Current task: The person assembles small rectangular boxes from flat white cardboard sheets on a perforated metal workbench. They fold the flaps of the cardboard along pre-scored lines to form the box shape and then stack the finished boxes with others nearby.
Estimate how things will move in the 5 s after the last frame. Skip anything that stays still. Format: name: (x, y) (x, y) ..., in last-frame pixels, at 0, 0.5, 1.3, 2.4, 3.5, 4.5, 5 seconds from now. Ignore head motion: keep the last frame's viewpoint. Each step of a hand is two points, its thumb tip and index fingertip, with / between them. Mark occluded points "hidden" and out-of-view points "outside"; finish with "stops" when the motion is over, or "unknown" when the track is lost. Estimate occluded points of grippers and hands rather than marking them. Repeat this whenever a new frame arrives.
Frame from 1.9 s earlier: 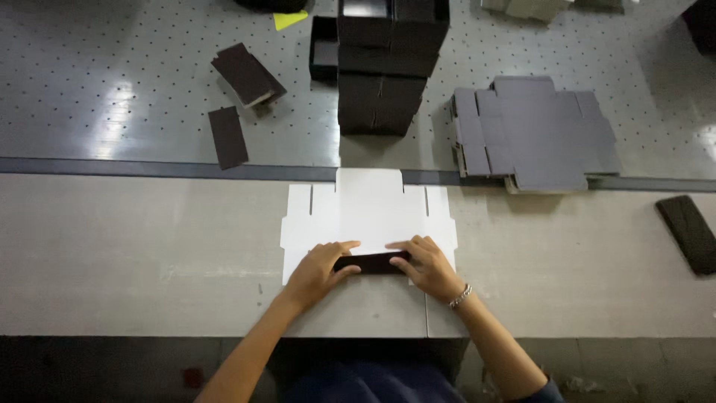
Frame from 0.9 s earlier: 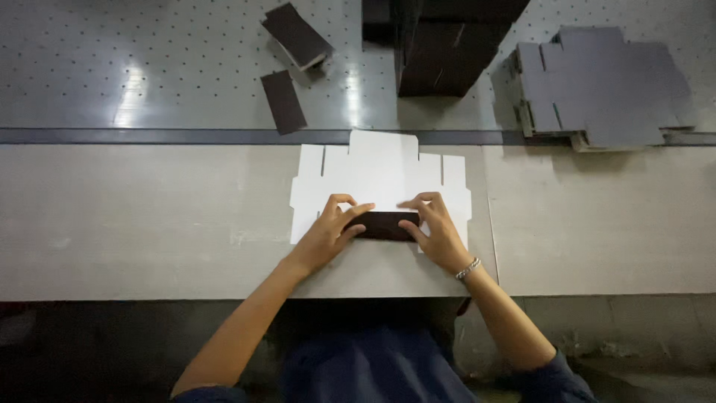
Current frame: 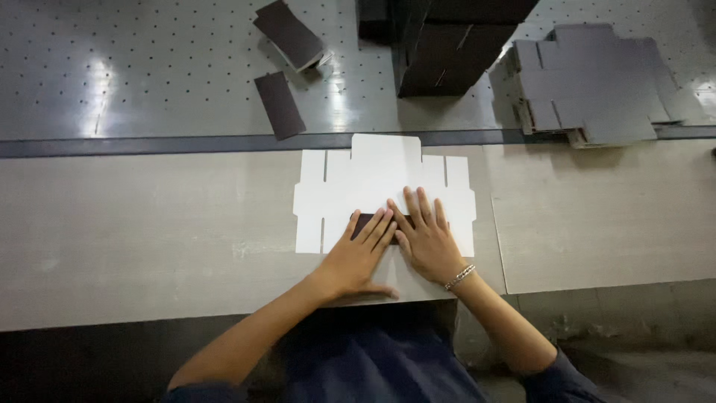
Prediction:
white and black cardboard box blank: (385, 201) (386, 202) (385, 213) (345, 220) (368, 216) (372, 195) (368, 187)
left hand: (397, 298)/(398, 225) (375, 246)/(375, 221) (401, 231)/(393, 190) (371, 300)/(373, 241) (346, 238)/(342, 239) (345, 195)/(325, 169) (339, 242)/(351, 235)
right hand: (396, 233)/(387, 202) (390, 240)/(395, 222) (399, 205)/(391, 179) (408, 289)/(418, 277) (408, 230)/(413, 229) (395, 195)/(425, 154) (408, 243)/(392, 233)

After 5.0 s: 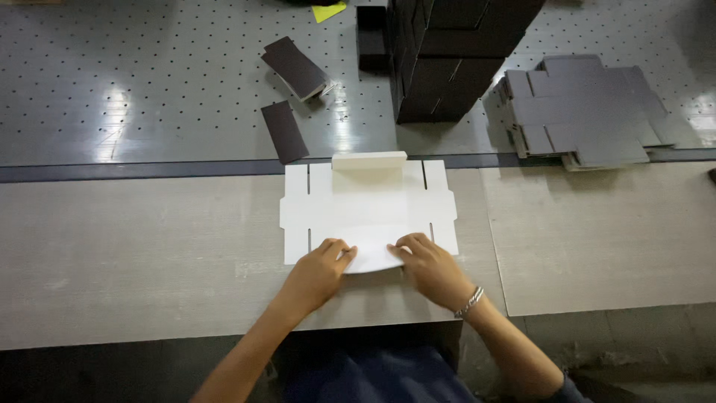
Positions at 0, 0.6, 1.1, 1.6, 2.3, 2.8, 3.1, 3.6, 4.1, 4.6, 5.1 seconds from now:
white and black cardboard box blank: (369, 208) (369, 208) (370, 217) (370, 214) (372, 217) (371, 236) (372, 229) (371, 232) (379, 217) (374, 206) (370, 210)
left hand: (341, 262)/(352, 256) (389, 280)/(379, 217) (367, 229)/(362, 229) (390, 233)/(381, 202) (312, 270)/(329, 250) (336, 331)/(357, 299) (340, 259)/(326, 224) (391, 332)/(379, 255) (360, 263)/(370, 258) (370, 260)/(371, 232) (377, 298)/(377, 255)
right hand: (408, 263)/(393, 253) (376, 237)/(374, 205) (387, 226)/(391, 224) (399, 199)/(406, 170) (421, 269)/(400, 238) (410, 323)/(392, 289) (407, 257)/(423, 224) (380, 267)/(372, 235) (421, 268)/(422, 270) (391, 260)/(390, 244) (376, 278)/(374, 238)

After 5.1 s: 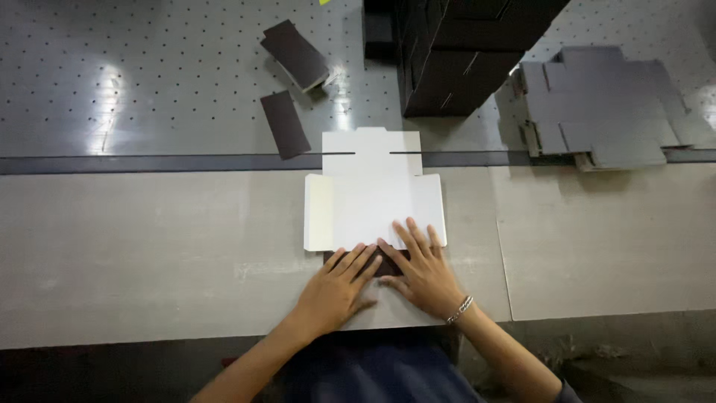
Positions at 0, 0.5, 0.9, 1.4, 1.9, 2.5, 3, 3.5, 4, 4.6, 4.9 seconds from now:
white and black cardboard box blank: (374, 210) (376, 208) (376, 213) (411, 231) (403, 216) (406, 217) (393, 208) (358, 254) (363, 248) (362, 247) (371, 220)
left hand: (380, 302)/(380, 258) (373, 241)/(385, 217) (383, 257)/(385, 219) (359, 244)/(362, 243) (351, 255)/(348, 243) (358, 238)/(337, 188) (333, 237)/(324, 221) (437, 397)/(443, 333) (393, 263)/(404, 232) (401, 266)/(393, 215) (364, 255)/(343, 210)
right hand: (379, 281)/(378, 240) (379, 238)/(388, 208) (381, 260)/(380, 215) (365, 318)/(365, 267) (384, 260)/(371, 242) (366, 242)/(360, 231) (383, 341)/(376, 298) (433, 251)/(416, 243) (431, 259)/(420, 256) (410, 245)/(437, 221) (450, 226)/(467, 216)

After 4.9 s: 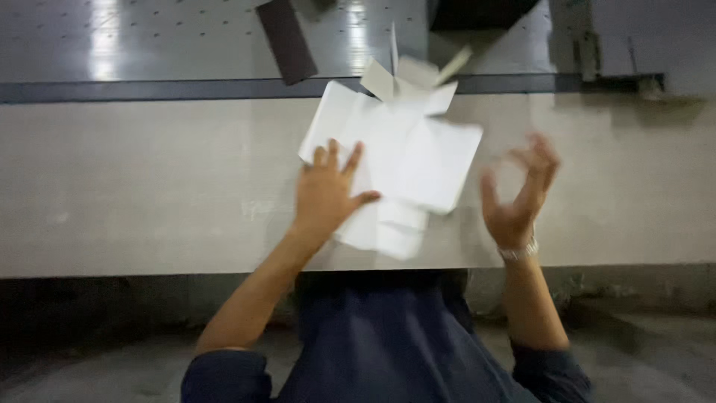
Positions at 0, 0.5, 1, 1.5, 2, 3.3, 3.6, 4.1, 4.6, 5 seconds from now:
white and black cardboard box blank: (392, 157) (406, 175) (397, 165) (383, 155) (392, 147) (403, 127) (403, 126) (399, 129) (424, 129) (415, 128)
left hand: (382, 196)/(360, 146) (380, 280)/(397, 228) (355, 239)/(369, 214) (380, 206)/(393, 189) (394, 188)/(368, 130) (396, 223)/(405, 188) (387, 189)/(396, 175) (407, 171)/(406, 130) (374, 153)/(376, 156) (371, 195)/(366, 173)
right hand: (483, 166)/(506, 153) (439, 270)/(416, 246) (443, 224)/(433, 210) (415, 179)/(415, 147) (420, 180)/(422, 135) (402, 197)/(397, 161) (410, 193)/(417, 173) (408, 156)/(407, 125) (399, 209)/(391, 174) (406, 198)/(385, 169)

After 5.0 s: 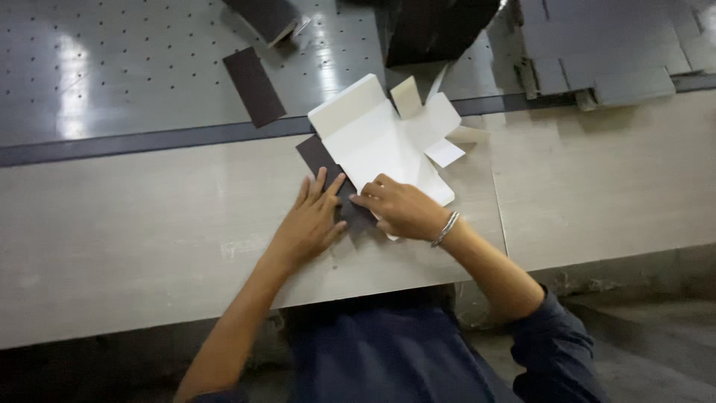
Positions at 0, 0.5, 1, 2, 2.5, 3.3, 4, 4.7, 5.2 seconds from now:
white and black cardboard box blank: (380, 157) (376, 156) (367, 170) (337, 198) (338, 199) (364, 195) (369, 180) stops
left hand: (347, 224)/(339, 203) (338, 196)/(306, 153) (319, 222)/(333, 219) (390, 233)/(386, 195) (385, 242)/(396, 198) (331, 221)/(338, 216) (356, 194)/(345, 195) (355, 197)/(357, 197) (321, 228)/(359, 197)
right hand: (380, 223)/(357, 198) (334, 185)/(323, 155) (389, 226)/(387, 236) (410, 215)/(388, 197) (396, 190)/(408, 179) (402, 202)/(398, 197) (387, 194)/(388, 192) (384, 195)/(382, 196) (415, 249)/(381, 194)

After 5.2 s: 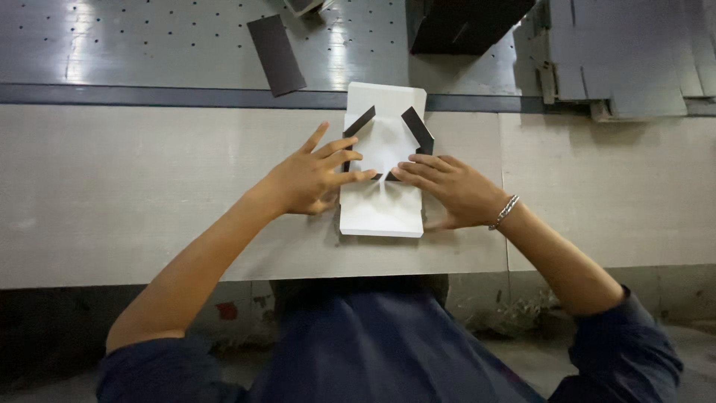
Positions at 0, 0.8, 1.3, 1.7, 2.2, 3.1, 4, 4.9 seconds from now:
white and black cardboard box blank: (386, 160) (387, 144) (380, 153) (379, 161) (390, 158) (384, 157) (393, 159) (394, 155)
left hand: (330, 203)/(372, 175) (366, 175)/(361, 156) (372, 207)/(369, 188) (356, 195)/(357, 185) (364, 199)/(367, 198) (381, 221)/(373, 202) (385, 195)/(390, 192) (392, 212)/(385, 188)
right hand: (421, 233)/(395, 174) (395, 174)/(409, 168) (378, 196)/(388, 185) (370, 206)/(385, 210) (386, 199)/(392, 201) (384, 207)/(390, 191) (421, 195)/(408, 183) (412, 208)/(400, 189)

